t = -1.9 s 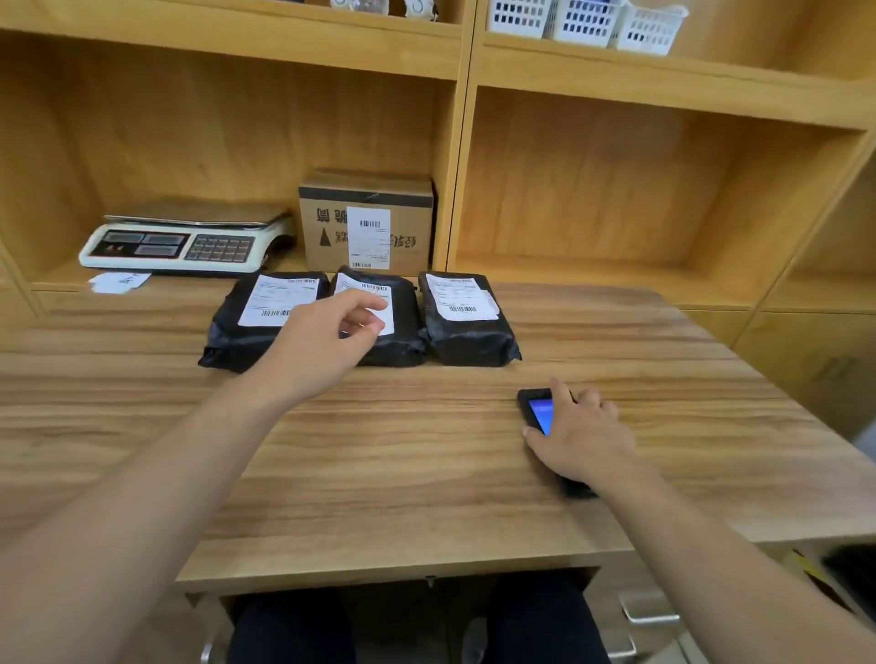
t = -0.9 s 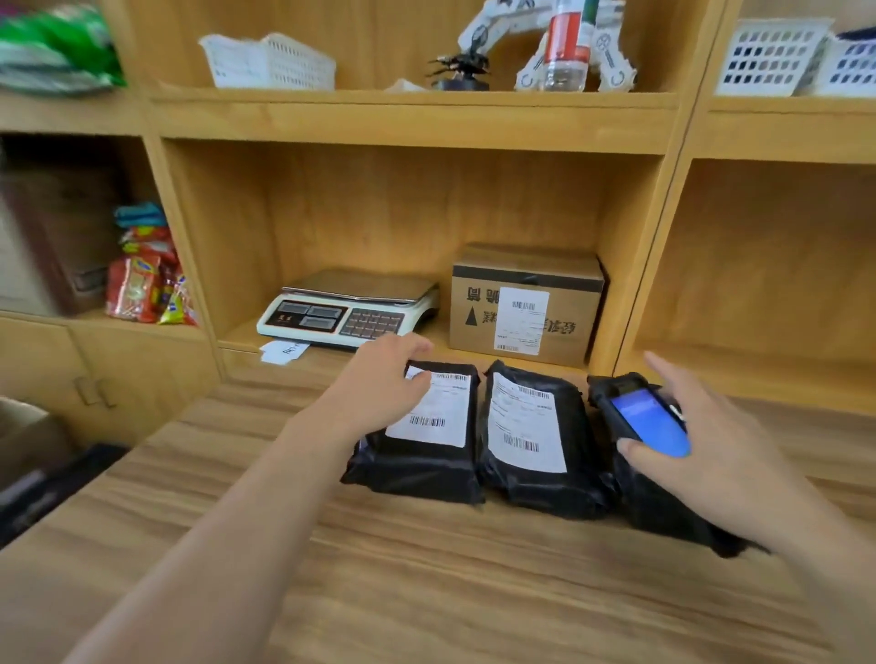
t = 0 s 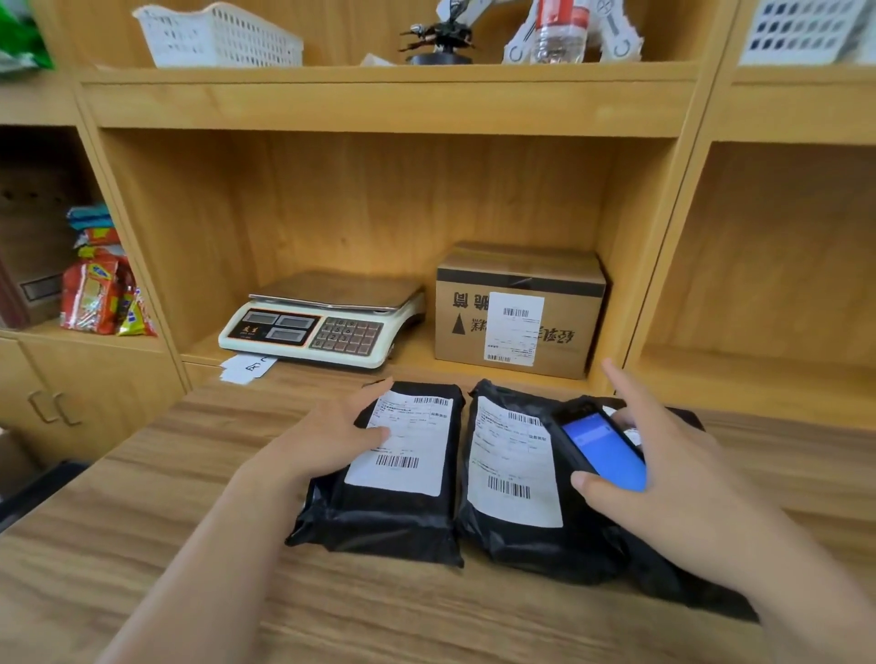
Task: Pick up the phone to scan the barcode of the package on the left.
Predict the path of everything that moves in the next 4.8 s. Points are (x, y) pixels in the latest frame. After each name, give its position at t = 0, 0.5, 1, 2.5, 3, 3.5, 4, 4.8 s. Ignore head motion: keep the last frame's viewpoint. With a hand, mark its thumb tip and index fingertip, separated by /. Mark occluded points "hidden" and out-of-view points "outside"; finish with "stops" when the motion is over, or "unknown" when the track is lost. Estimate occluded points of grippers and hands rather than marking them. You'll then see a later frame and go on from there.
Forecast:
black handheld scanner phone: (624, 476) (614, 484) (609, 486) (608, 490) (593, 495) (558, 518) (565, 512) (598, 476)
black package with white label: (390, 470) (390, 470) (390, 469) (392, 345) (388, 290) (398, 290) (402, 293) (396, 334)
left hand: (389, 427)/(392, 372) (394, 429)/(397, 400) (404, 441)/(414, 404) (375, 385)/(354, 288) (385, 352)/(340, 242) (398, 354)/(358, 246) (403, 357)/(364, 249) (370, 358)/(354, 274)
right hand: (571, 477)/(608, 350) (561, 483)/(595, 351) (559, 486)/(590, 353) (551, 486)/(585, 355) (537, 489)/(573, 345) (503, 517)/(527, 365) (509, 511)/(543, 357) (541, 470)/(594, 321)

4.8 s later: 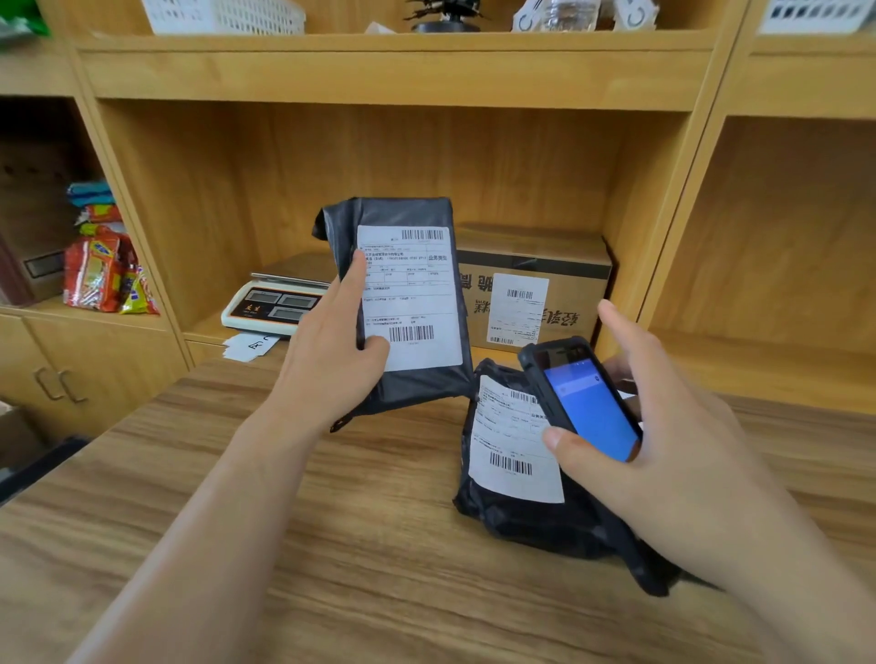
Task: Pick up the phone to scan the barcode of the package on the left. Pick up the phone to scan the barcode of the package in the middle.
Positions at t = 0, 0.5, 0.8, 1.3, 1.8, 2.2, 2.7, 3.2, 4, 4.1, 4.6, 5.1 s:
black handheld scanner phone: (602, 442) (605, 440) (604, 441) (607, 441) (610, 441) (625, 438) (706, 412) (729, 412) (702, 417) (699, 417) (691, 418) (689, 421)
black package with white label: (400, 305) (384, 360) (381, 388) (381, 420) (384, 427) (414, 434) stops
black package with white label: (524, 459) (524, 459) (524, 459) (524, 459) (524, 459) (524, 459) (524, 459) (524, 459) (524, 459) (524, 459) (524, 435) (516, 382)
left hand: (373, 332)/(357, 247) (336, 354)/(355, 297) (332, 369)/(361, 323) (331, 388)/(368, 353) (332, 403)/(378, 349) (371, 346)/(385, 289) (458, 350)/(482, 304) (482, 402)/(507, 378) (505, 449)/(509, 402) (511, 454)/(524, 399) (499, 425)/(509, 380) (479, 380)/(496, 331)
right hand: (544, 440)/(601, 292) (547, 438)/(605, 297) (545, 439)/(602, 299) (550, 438)/(606, 301) (554, 437)/(609, 302) (570, 436)/(623, 303) (642, 411)/(714, 270) (667, 404)/(731, 265) (640, 411)/(700, 272) (637, 411)/(698, 273) (631, 413)/(689, 276) (628, 415)/(686, 278)

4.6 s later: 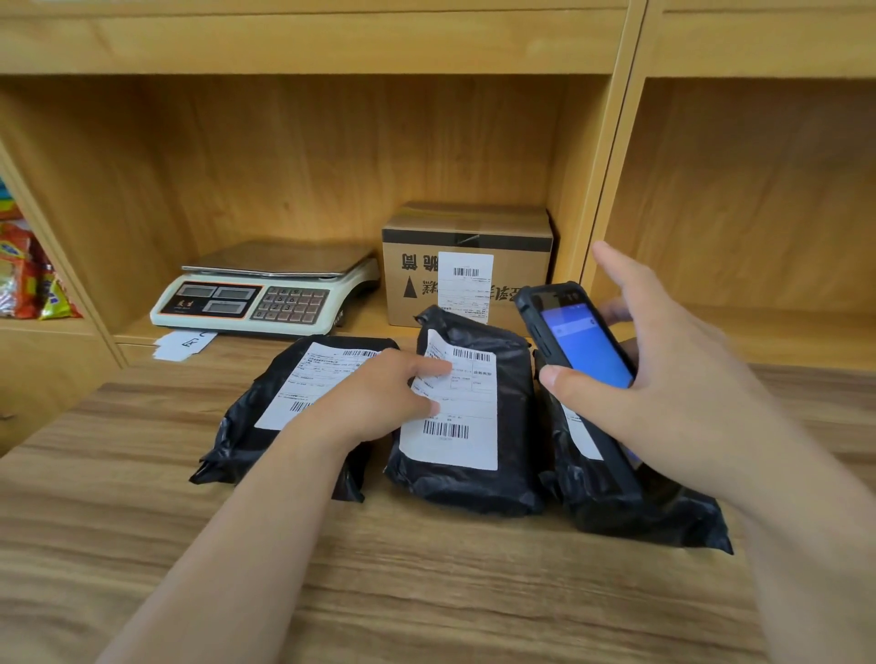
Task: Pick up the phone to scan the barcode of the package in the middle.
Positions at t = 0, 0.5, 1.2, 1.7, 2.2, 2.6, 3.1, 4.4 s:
black handheld scanner phone: (598, 379) (596, 382) (587, 386) (557, 401) (535, 421) (536, 422) (535, 420) (632, 384)
black package with white label: (464, 412) (451, 359) (422, 278) (406, 241) (402, 199) (402, 202) (412, 260) (450, 415)
left hand: (437, 404)/(448, 358) (411, 360)/(427, 309) (369, 312)/(382, 235) (368, 298)/(362, 202) (367, 286)/(358, 177) (363, 286)/(361, 176) (364, 307)/(373, 221) (398, 394)/(427, 354)
right hand: (539, 380)/(594, 236) (537, 382)/(592, 239) (525, 393)/(576, 244) (495, 413)/(537, 256) (472, 431)/(509, 273) (476, 433)/(505, 275) (469, 432)/(510, 270) (569, 381)/(621, 242)

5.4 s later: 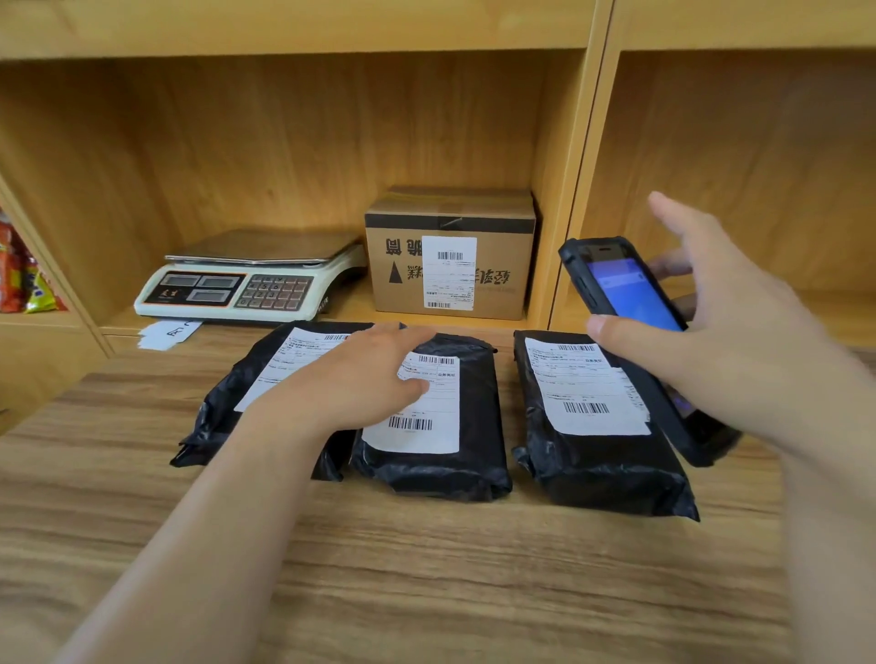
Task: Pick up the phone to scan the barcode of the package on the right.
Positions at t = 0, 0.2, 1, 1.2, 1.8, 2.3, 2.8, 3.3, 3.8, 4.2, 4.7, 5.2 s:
black handheld scanner phone: (649, 342) (657, 338) (672, 335) (673, 336) (683, 334) (655, 347) (620, 377) (642, 367) (687, 340) (685, 340) (682, 342) (675, 347)
black package with white label: (595, 419) (595, 419) (595, 419) (595, 419) (543, 309) (502, 240) (479, 208) (483, 225) (555, 302) (592, 390) (589, 411) (594, 418)
left hand: (428, 376)/(437, 320) (467, 376)/(488, 312) (554, 388)/(557, 369) (544, 394)/(550, 366) (491, 325)/(491, 270) (464, 287)/(447, 207) (446, 277)/(426, 189) (450, 281)/(430, 199) (506, 328)/(497, 262) (542, 390)/(544, 342) (536, 410)/(551, 375) (555, 409)/(544, 358)
right hand: (583, 332)/(647, 195) (593, 329)/(658, 185) (614, 320)/(678, 177) (612, 322)/(676, 180) (620, 320)/(686, 177) (589, 341)/(643, 205) (563, 377)/(585, 249) (568, 366)/(609, 222) (624, 325)/(686, 181) (624, 323)/(682, 182) (619, 329)/(672, 191) (609, 334)/(663, 198)

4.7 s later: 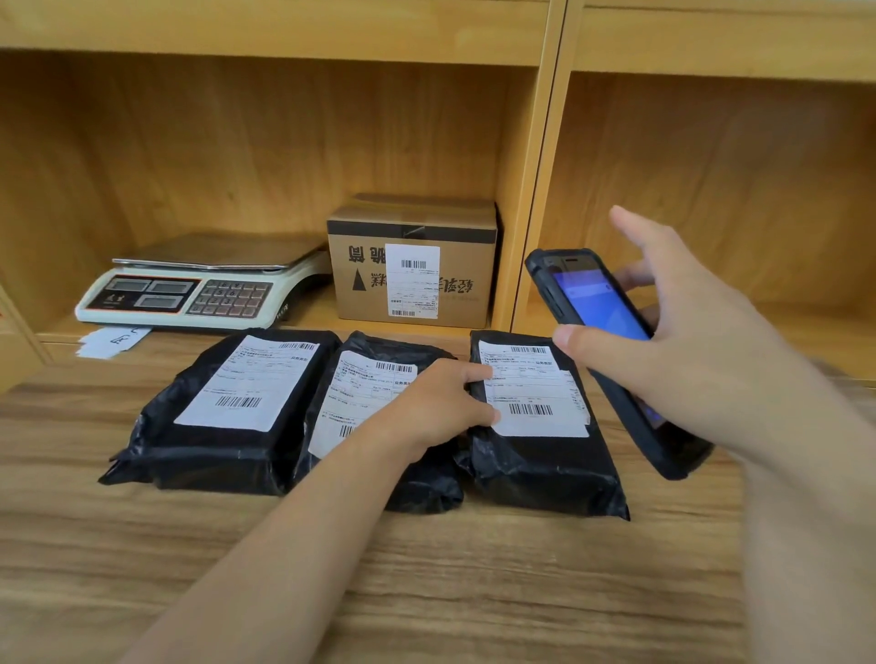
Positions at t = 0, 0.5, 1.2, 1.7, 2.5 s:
black handheld scanner phone: (616, 352) (610, 357) (625, 422) (707, 618) outside
left hand: (490, 419)/(505, 384) (508, 417)/(500, 366) (471, 367)/(483, 286) (467, 513)/(486, 425) (438, 571)/(462, 488)
right hand: (555, 339)/(608, 205) (547, 343)/(600, 211) (568, 412)/(641, 274) (643, 589)/(718, 455) outside/(751, 569)

